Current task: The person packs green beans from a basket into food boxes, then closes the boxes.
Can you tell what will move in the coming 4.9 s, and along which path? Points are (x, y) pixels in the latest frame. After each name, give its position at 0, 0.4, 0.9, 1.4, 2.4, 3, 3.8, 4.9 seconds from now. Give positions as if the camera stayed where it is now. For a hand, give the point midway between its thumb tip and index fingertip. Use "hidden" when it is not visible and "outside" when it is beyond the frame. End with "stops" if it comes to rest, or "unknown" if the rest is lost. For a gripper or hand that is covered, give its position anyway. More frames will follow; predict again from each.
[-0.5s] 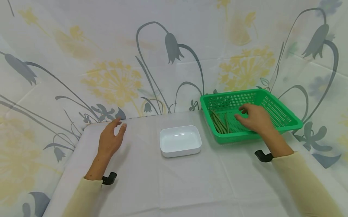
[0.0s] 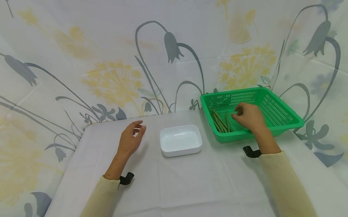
green bean: (227, 122) (227, 122) (227, 122) (226, 120) (227, 112) (223, 102) (191, 117) (180, 137)
left hand: (146, 124) (160, 130) (165, 134) (164, 132) (165, 133) stops
right hand: (234, 113) (232, 118) (232, 122) (229, 125) (229, 117) (226, 107) (196, 121) (189, 139)

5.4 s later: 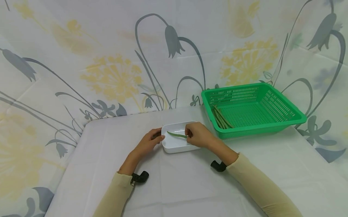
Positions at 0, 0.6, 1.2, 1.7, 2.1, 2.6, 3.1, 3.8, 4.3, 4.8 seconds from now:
green bean: (222, 118) (222, 118) (222, 118) (222, 118) (222, 118) (222, 118) (222, 118) (223, 116) (228, 112) (230, 107)
right hand: (189, 137) (190, 136) (199, 124) (218, 111) (226, 110) (229, 118) (227, 122) (228, 122) (232, 114) (233, 109)

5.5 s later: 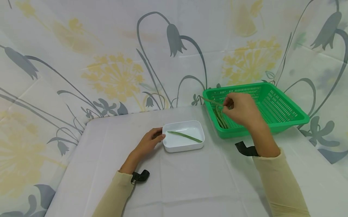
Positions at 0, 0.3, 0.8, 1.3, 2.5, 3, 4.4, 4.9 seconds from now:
green bean: (215, 102) (206, 110) (191, 121) (183, 130) (180, 136) stops
right hand: (226, 108) (217, 113) (203, 124) (193, 131) (192, 138) (192, 137) (227, 114) (227, 120)

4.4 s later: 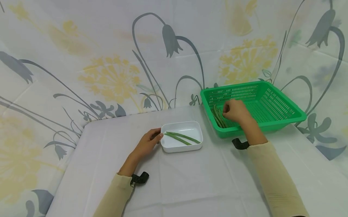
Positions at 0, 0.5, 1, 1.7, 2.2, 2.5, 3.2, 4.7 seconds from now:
green bean: (221, 118) (221, 118) (221, 118) (224, 116) (228, 111) (226, 108) (203, 111) (179, 132)
right hand: (225, 114) (225, 120) (227, 122) (231, 118) (236, 115) (232, 112) (216, 116) (191, 135)

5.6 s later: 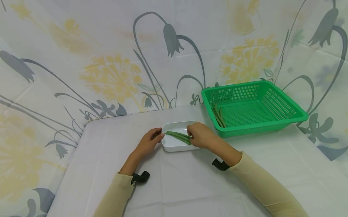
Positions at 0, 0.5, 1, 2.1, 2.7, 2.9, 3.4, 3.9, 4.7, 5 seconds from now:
green bean: (219, 116) (219, 116) (219, 116) (219, 116) (219, 116) (218, 116) (217, 117) (220, 116) (225, 107) (223, 104)
right hand: (194, 137) (196, 128) (210, 114) (221, 114) (223, 120) (223, 120) (223, 120) (226, 118) (230, 110) (231, 108)

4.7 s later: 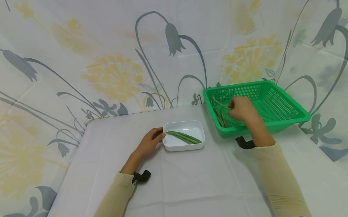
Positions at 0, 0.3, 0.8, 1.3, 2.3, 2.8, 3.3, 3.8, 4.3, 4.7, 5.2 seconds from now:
green bean: (226, 107) (224, 104) (210, 108) (197, 118) (185, 128) (184, 133) stops
right hand: (232, 110) (232, 108) (224, 111) (213, 119) (197, 129) (194, 135) (195, 135) (201, 123) (214, 112) (220, 110) (221, 115)

